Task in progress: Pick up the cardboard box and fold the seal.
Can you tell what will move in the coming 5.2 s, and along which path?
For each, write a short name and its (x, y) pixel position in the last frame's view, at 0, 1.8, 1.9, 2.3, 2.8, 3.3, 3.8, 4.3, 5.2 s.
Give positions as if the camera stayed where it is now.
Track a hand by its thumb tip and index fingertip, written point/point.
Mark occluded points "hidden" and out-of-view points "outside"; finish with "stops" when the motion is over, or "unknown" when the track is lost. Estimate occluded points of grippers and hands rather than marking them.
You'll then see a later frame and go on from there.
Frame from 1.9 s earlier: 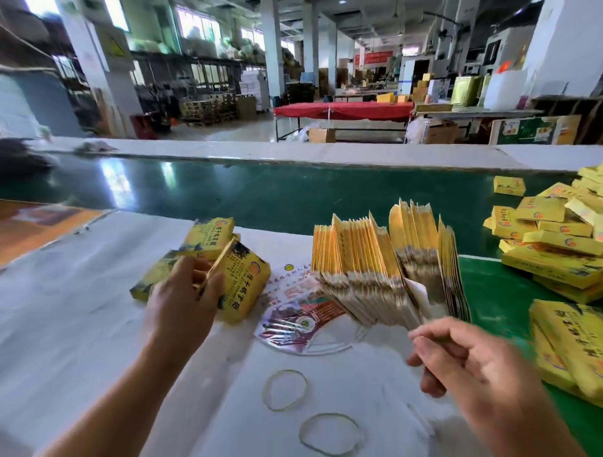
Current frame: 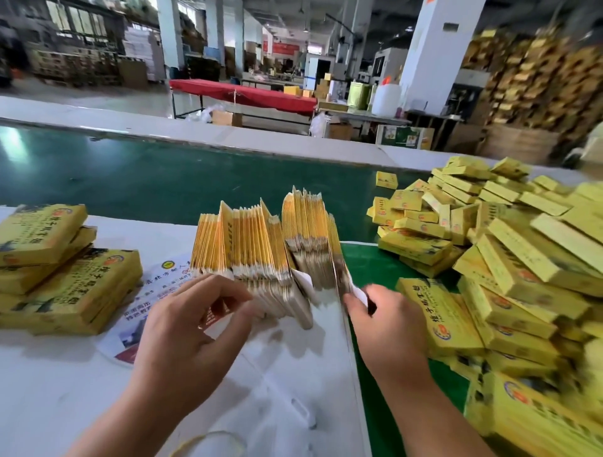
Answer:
yellow printed cardboard box: (343, 273) (258, 393) (256, 382) (281, 365) (282, 368) (301, 369) (296, 373) (298, 399) (285, 404)
right hand: (345, 294)/(364, 319) (305, 339)/(311, 357) (315, 330)/(316, 303) (301, 327)/(289, 326) (299, 316)/(316, 365) (332, 299)/(346, 353) (315, 315)/(325, 287) (328, 320)/(334, 333) (307, 340)/(292, 304)

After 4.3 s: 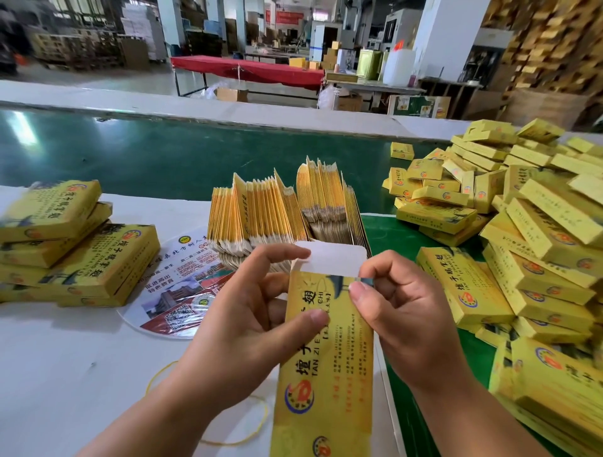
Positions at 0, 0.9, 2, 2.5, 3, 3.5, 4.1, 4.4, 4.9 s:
yellow printed cardboard box: (326, 363) (313, 368) (300, 353) (303, 307) (304, 306) (296, 304) (365, 323) (307, 285) (323, 317)
left hand: (323, 315)/(311, 262) (309, 310)/(302, 272) (313, 298)/(296, 257) (330, 342)/(301, 273) (324, 342)/(294, 265) (321, 332)/(298, 254) (341, 355)/(345, 279) (289, 282)/(296, 264) (305, 295)/(297, 252)
right hand: (354, 286)/(361, 298) (332, 305)/(314, 272) (334, 288)/(319, 272) (341, 273)/(324, 262) (330, 278)/(321, 257) (305, 307)/(304, 240) (371, 268)/(350, 279) (364, 261)/(336, 264) (348, 284)/(349, 252)

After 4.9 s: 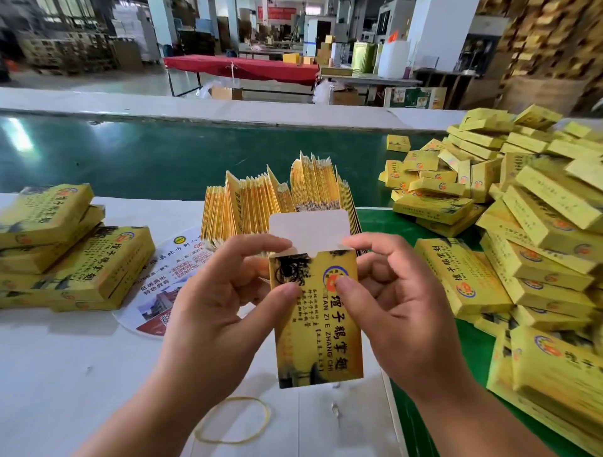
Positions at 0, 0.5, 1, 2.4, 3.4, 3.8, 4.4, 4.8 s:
yellow printed cardboard box: (317, 311) (303, 349) (311, 356) (303, 341) (302, 297) (305, 304) (312, 310) (315, 314)
left hand: (297, 289)/(288, 247) (296, 297)/(290, 284) (306, 306)/(282, 314) (292, 297)/(296, 290) (358, 343)/(303, 248) (327, 346)/(303, 275) (334, 343)/(307, 269) (338, 348)/(309, 269)
right hand: (341, 278)/(342, 245) (338, 285)/(337, 301) (317, 298)/(327, 319) (325, 305)/(324, 292) (330, 278)/(337, 285) (319, 272)/(324, 285) (323, 274)/(333, 297) (323, 277)/(335, 300)

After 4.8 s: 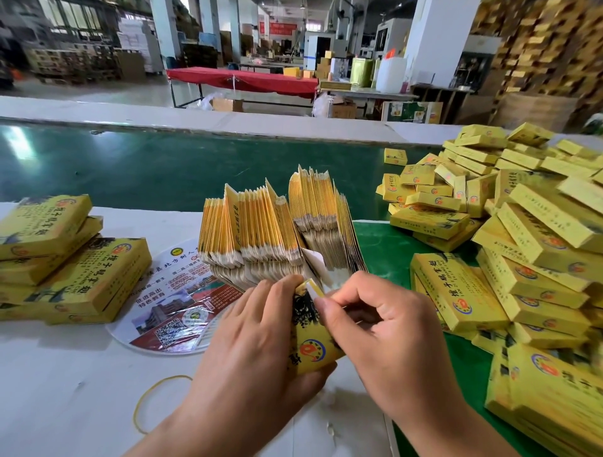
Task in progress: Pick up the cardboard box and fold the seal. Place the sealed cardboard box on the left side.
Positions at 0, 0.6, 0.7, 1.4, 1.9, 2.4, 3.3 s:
yellow printed cardboard box: (311, 332) (284, 306) (282, 308) (283, 308) (316, 301) (63, 275) (81, 260)
left hand: (334, 366)/(306, 284) (321, 338)/(276, 265) (320, 340)/(275, 265) (314, 336)/(276, 251) (278, 326)/(273, 336) (7, 293)/(18, 311) (136, 298)/(126, 328)
right hand: (320, 294)/(331, 318) (311, 309)/(302, 275) (309, 310)/(301, 279) (294, 324)/(286, 280) (368, 274)/(360, 250) (292, 326)/(277, 319) (362, 273)/(381, 232)

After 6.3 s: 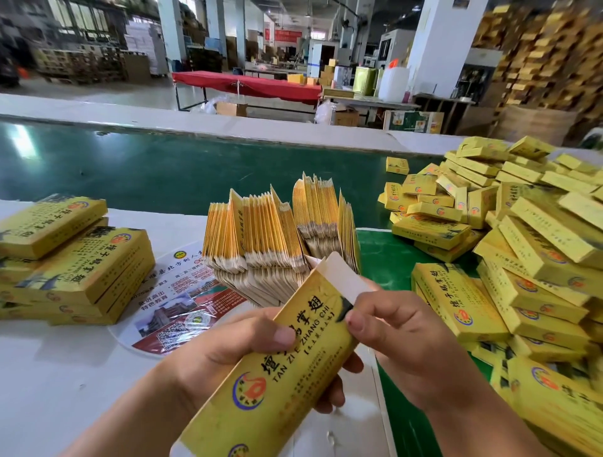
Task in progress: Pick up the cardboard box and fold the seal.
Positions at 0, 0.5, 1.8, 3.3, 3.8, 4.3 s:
yellow printed cardboard box: (278, 367) (292, 330) (322, 336) (336, 383) (310, 371) (312, 379)
left hand: (329, 333)/(357, 319) (311, 307)/(339, 290) (333, 303)/(327, 306) (339, 334)/(309, 338) (323, 315)/(312, 265) (313, 306)/(306, 296)
right hand: (342, 315)/(345, 347) (332, 303)/(311, 290) (346, 288)/(359, 339) (359, 289)/(368, 335) (342, 302)/(328, 279) (344, 299)/(329, 293)

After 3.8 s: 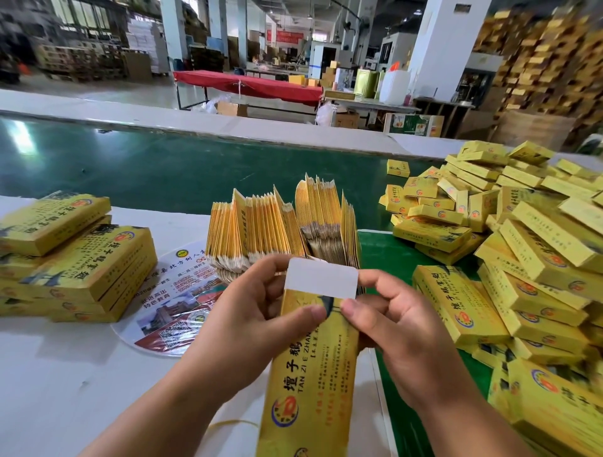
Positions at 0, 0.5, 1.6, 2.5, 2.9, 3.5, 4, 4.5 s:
yellow printed cardboard box: (313, 372) (315, 381) (319, 311) (319, 316) (305, 313) (346, 309) (324, 310) (328, 313)
left hand: (327, 317)/(315, 266) (317, 308)/(309, 297) (371, 367)/(318, 270) (329, 359)/(312, 276) (324, 347)/(297, 275) (349, 357)/(339, 267) (316, 303)/(298, 269) (317, 299)/(316, 263)
right hand: (346, 304)/(331, 281) (348, 301)/(332, 295) (348, 295)/(358, 307) (348, 287)/(348, 307) (330, 302)/(324, 289) (371, 282)/(374, 293) (350, 292)/(360, 265) (360, 287)/(351, 273)

